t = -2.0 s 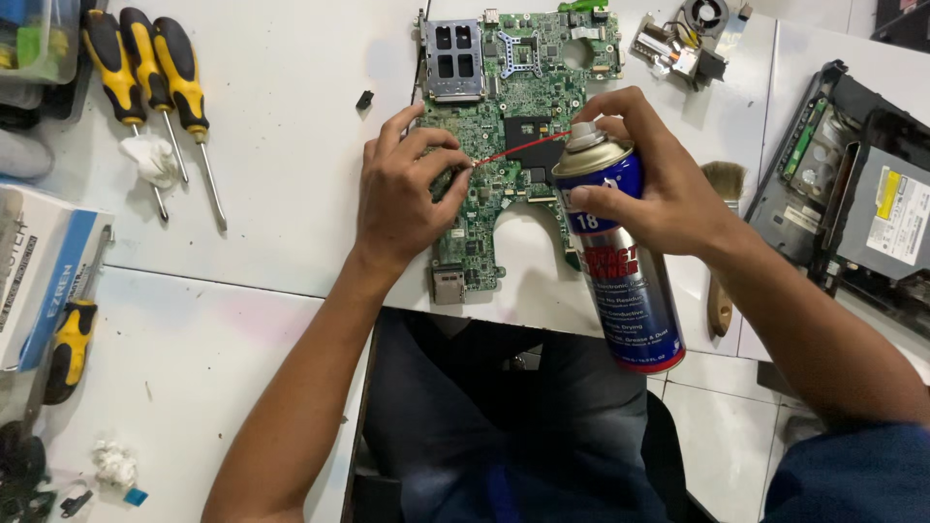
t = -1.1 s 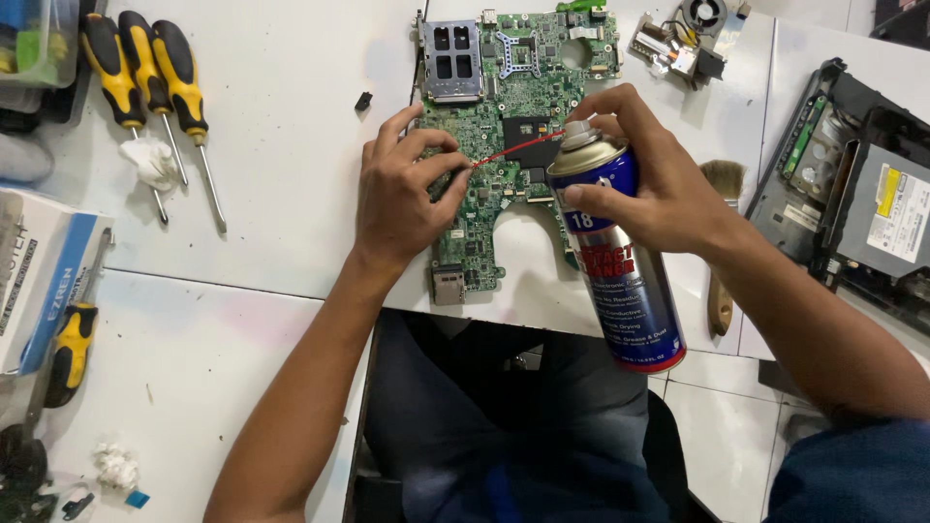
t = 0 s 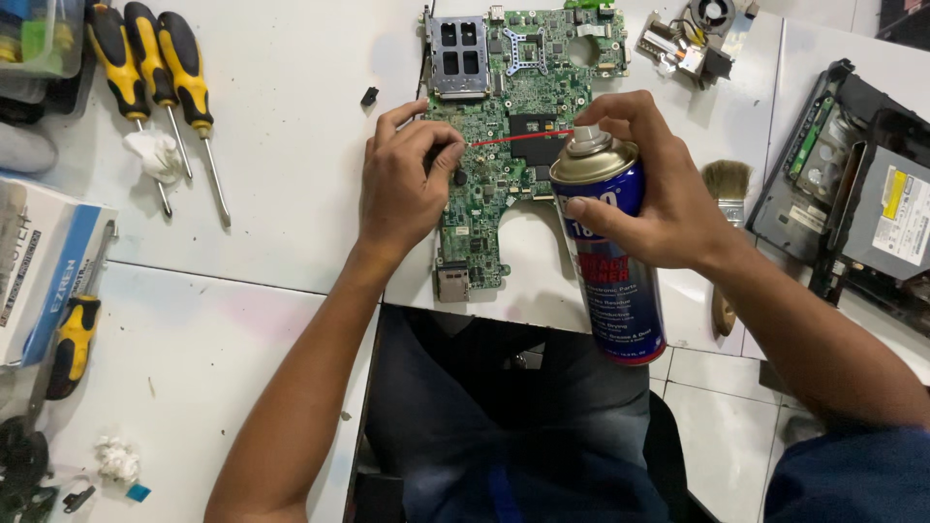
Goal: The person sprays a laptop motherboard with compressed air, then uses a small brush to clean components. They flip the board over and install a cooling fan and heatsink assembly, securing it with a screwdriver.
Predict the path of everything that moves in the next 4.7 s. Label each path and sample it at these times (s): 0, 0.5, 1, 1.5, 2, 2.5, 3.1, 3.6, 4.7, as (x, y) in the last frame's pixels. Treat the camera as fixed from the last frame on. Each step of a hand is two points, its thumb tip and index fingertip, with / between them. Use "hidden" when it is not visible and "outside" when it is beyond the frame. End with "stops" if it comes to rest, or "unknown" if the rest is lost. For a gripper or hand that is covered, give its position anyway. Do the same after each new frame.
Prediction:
blue contact cleaner spray can: (610, 247) (606, 247) (606, 247) (640, 199) (351, 125) (45, 298) (124, 282) stops
green laptop motherboard: (517, 138) (517, 138) (517, 138) (517, 138) (517, 138) (517, 138) (513, 152) (524, 161) (515, 188)
left hand: (460, 145)/(459, 152) (460, 147)/(460, 153) (461, 148)/(461, 154) (467, 159)/(463, 154) (414, 181)/(405, 182) (225, 313)/(163, 291) (198, 349)/(88, 365) (438, 205)/(441, 163) (453, 165)/(450, 167)
right hand: (570, 206)/(583, 124) (563, 202)/(581, 124) (561, 200)/(580, 121) (605, 166)/(667, 33) (305, 128)/outside outside (478, 142)/(472, 97) (479, 160)/(483, 141) (473, 133)/(464, 113)

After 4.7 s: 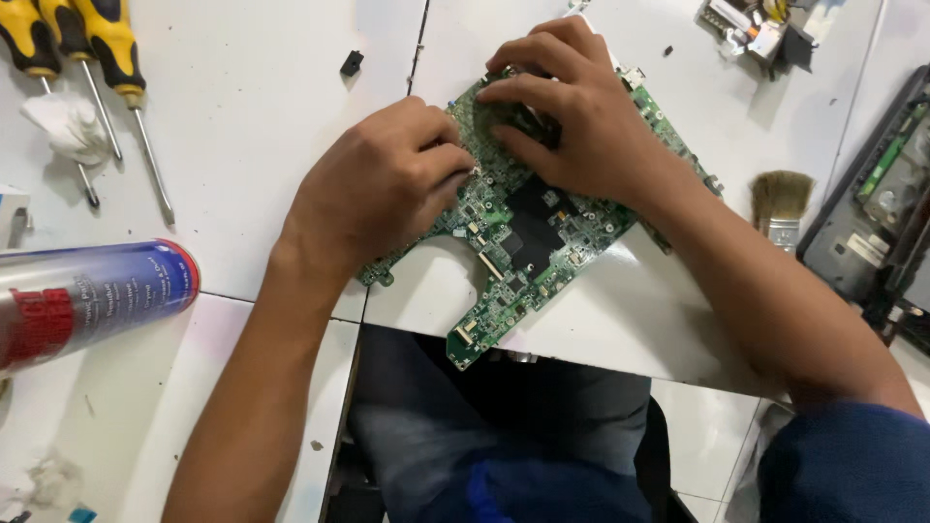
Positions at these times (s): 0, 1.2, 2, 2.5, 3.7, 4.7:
green laptop motherboard: (538, 196) (529, 209) (531, 211) (530, 212) (532, 211) (522, 217)
left hand: (464, 165)/(459, 168) (453, 167)/(468, 169) (449, 170)/(471, 159) (452, 184)/(463, 184) (502, 147)/(485, 141) (482, 184)/(481, 170)
right hand: (491, 124)/(482, 98) (500, 124)/(500, 119) (499, 142)/(492, 143) (501, 140)/(494, 138) (495, 161)/(495, 153) (489, 178)/(496, 171)

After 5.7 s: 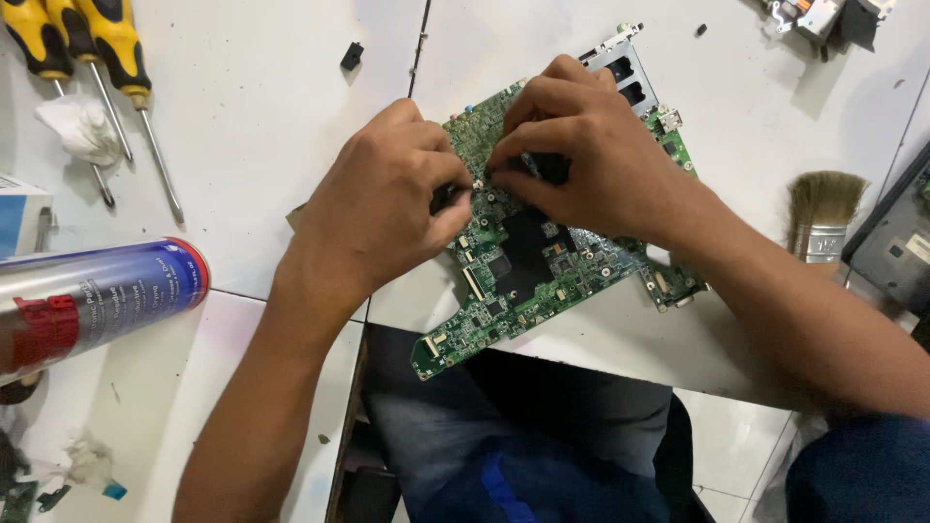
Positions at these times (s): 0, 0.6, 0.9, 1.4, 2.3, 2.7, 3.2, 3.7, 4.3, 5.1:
left hand: (468, 188)/(465, 187) (469, 191)/(458, 200) (471, 192)/(448, 209) (465, 185)/(452, 198) (465, 184)/(452, 199) (464, 179)/(458, 185) (467, 176)/(465, 175) (469, 175)/(462, 177) (472, 176)/(477, 177) (450, 137)/(454, 116)
right hand: (491, 182)/(494, 168) (489, 179)/(490, 173) (489, 176)/(492, 171) (491, 176)/(493, 167) (490, 178)/(493, 167) (488, 171)/(488, 161) (487, 173)/(487, 158) (490, 172)/(490, 157) (488, 176)/(491, 165) (526, 117)/(525, 96)

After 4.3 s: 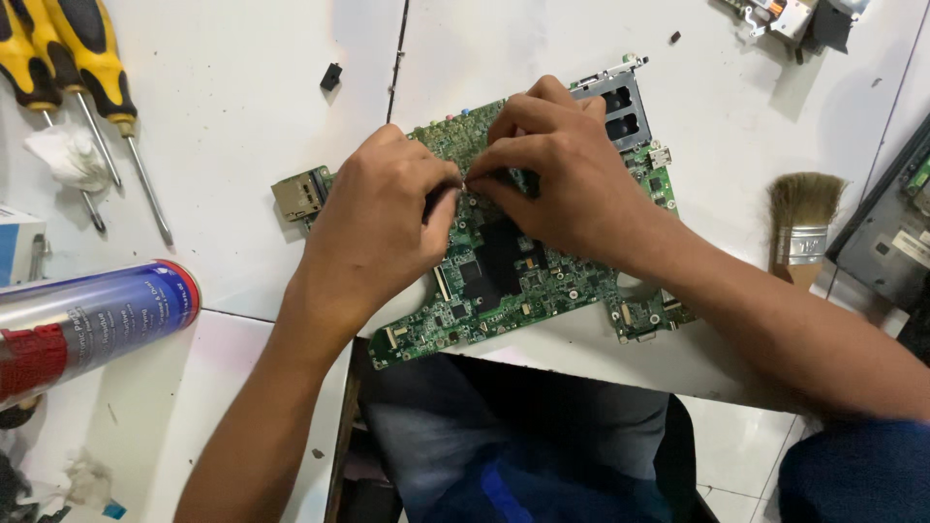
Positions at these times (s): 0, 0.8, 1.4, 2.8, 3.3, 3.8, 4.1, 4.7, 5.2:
green laptop motherboard: (503, 224) (510, 229) (506, 230) (522, 224) (517, 222) (530, 216) stops
left hand: (453, 190)/(459, 190) (428, 153)/(431, 132) (347, 103)/(362, 88) (477, 211)/(496, 174) (485, 184)/(484, 181) (475, 130)/(460, 158) (477, 141)/(462, 151) (486, 167)/(476, 156) (486, 162)/(469, 165)
right hand: (469, 188)/(471, 178) (502, 131)/(498, 111) (478, 192)/(466, 170) (529, 124)/(515, 115) (534, 127)/(530, 116) (523, 142)/(531, 131) (525, 146)/(531, 133) (521, 142)/(528, 134) (521, 140)/(527, 124)

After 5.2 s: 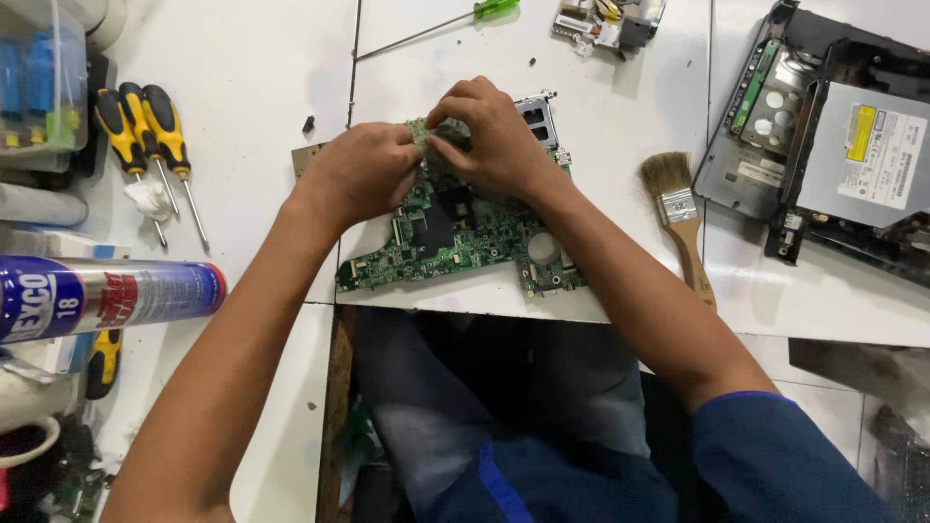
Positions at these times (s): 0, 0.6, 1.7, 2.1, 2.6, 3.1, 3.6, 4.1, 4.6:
green laptop motherboard: (450, 198) (445, 196) (445, 200) (447, 195) (453, 201) (474, 223) (489, 190) (504, 114) (487, 160)
left hand: (415, 165)/(405, 170) (420, 166)/(416, 155) (420, 176)/(421, 167) (444, 212)/(427, 166) (433, 288)/(439, 192) (407, 284)/(438, 228) (372, 198)/(410, 181) (284, 89)/(259, 39) (374, 168)/(369, 140)
right hand: (428, 141)/(430, 130) (435, 129)/(436, 121) (441, 131)/(437, 126) (445, 129)/(443, 125) (449, 126)/(448, 121) (534, 173)/(522, 162) (563, 200)/(568, 171) (593, 144)/(630, 172) (584, 150)/(617, 174)

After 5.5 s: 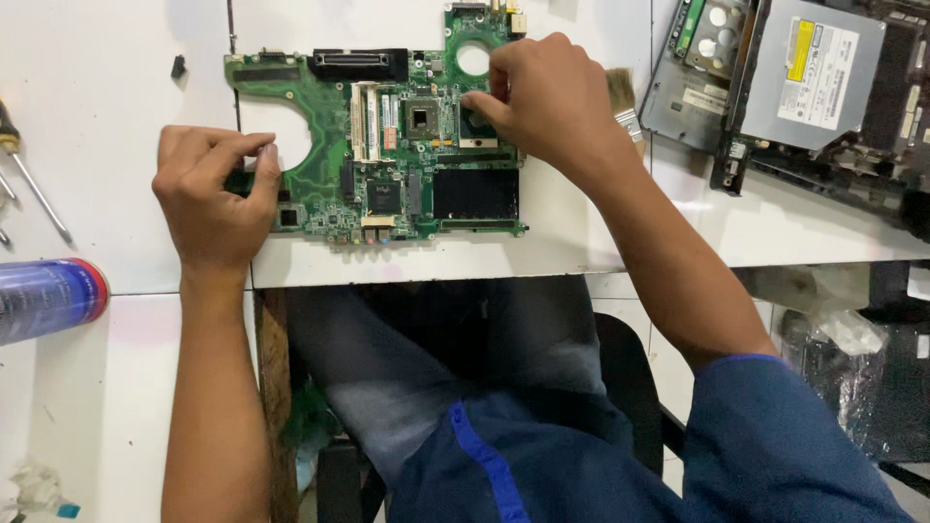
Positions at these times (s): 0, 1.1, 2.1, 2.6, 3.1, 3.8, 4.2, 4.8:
left hand: (265, 147)/(271, 142) (428, 233)/(412, 149) (434, 226)/(398, 135) (432, 220)/(399, 134) (433, 218)/(402, 130) (435, 216)/(401, 127) (438, 220)/(402, 127) (428, 253)/(420, 171)
right hand: (467, 99)/(506, 107) (487, 56)/(487, 55) outside outside outside outside outside outside

